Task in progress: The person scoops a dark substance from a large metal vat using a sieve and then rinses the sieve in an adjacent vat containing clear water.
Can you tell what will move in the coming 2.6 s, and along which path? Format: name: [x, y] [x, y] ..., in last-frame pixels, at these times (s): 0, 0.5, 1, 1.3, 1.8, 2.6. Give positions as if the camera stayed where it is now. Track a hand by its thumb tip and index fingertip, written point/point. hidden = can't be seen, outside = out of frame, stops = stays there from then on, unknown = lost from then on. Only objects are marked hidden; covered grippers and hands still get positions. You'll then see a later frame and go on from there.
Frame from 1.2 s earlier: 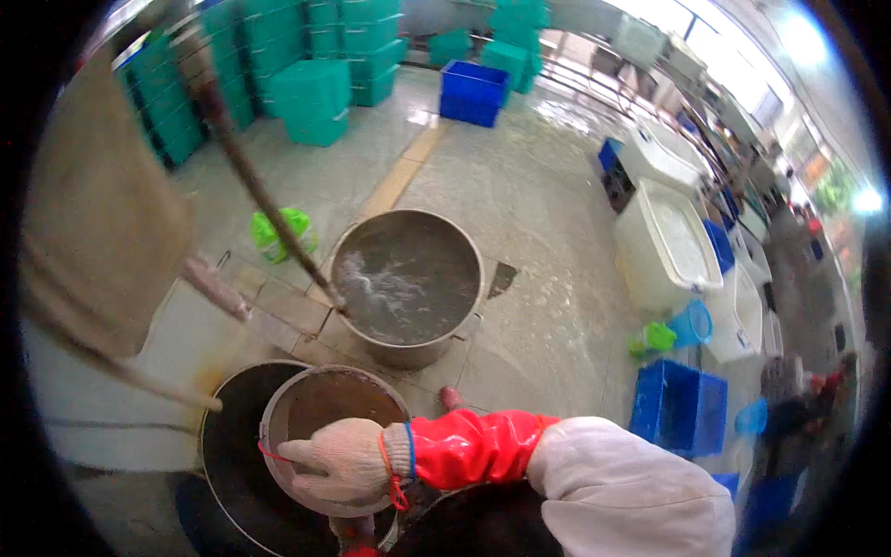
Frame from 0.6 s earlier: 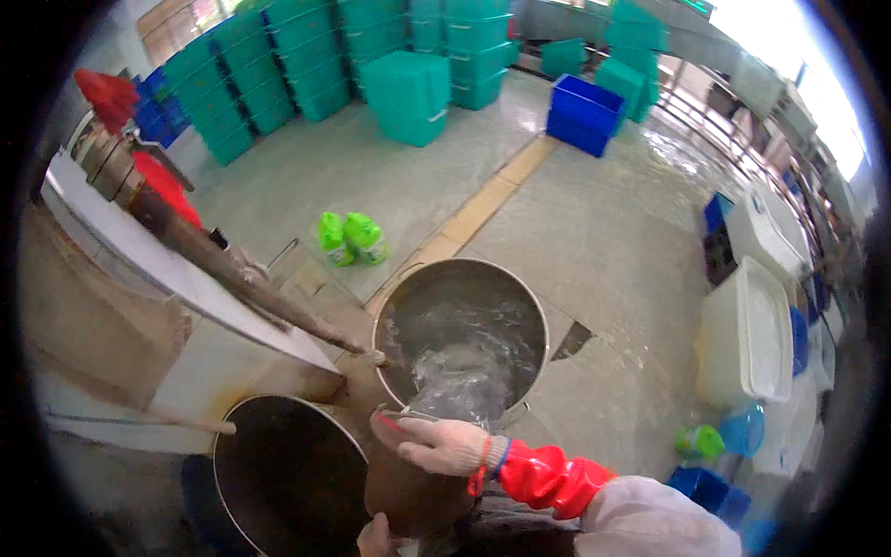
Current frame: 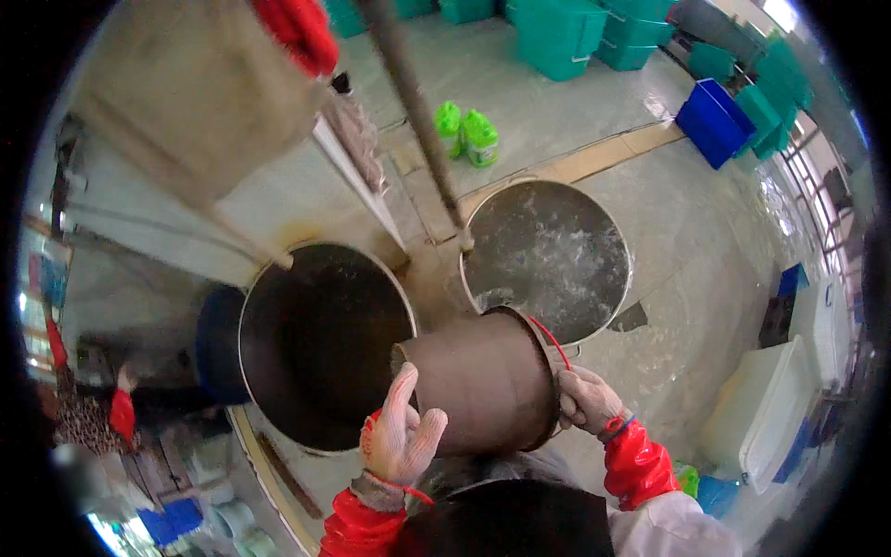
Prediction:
brown plastic bucket with red handle: [482, 383] [471, 430] [472, 390] [480, 385] [480, 385] hidden
left hand: [441, 417]/[409, 372] [434, 477]/[430, 452] [444, 472]/[429, 440] [635, 529]/[650, 467] unknown
right hand: [564, 375]/[554, 387] [462, 423]/[461, 423] [471, 407]/[472, 397] [535, 440]/[531, 431] [616, 500]/[620, 491] [704, 460]/[697, 458]

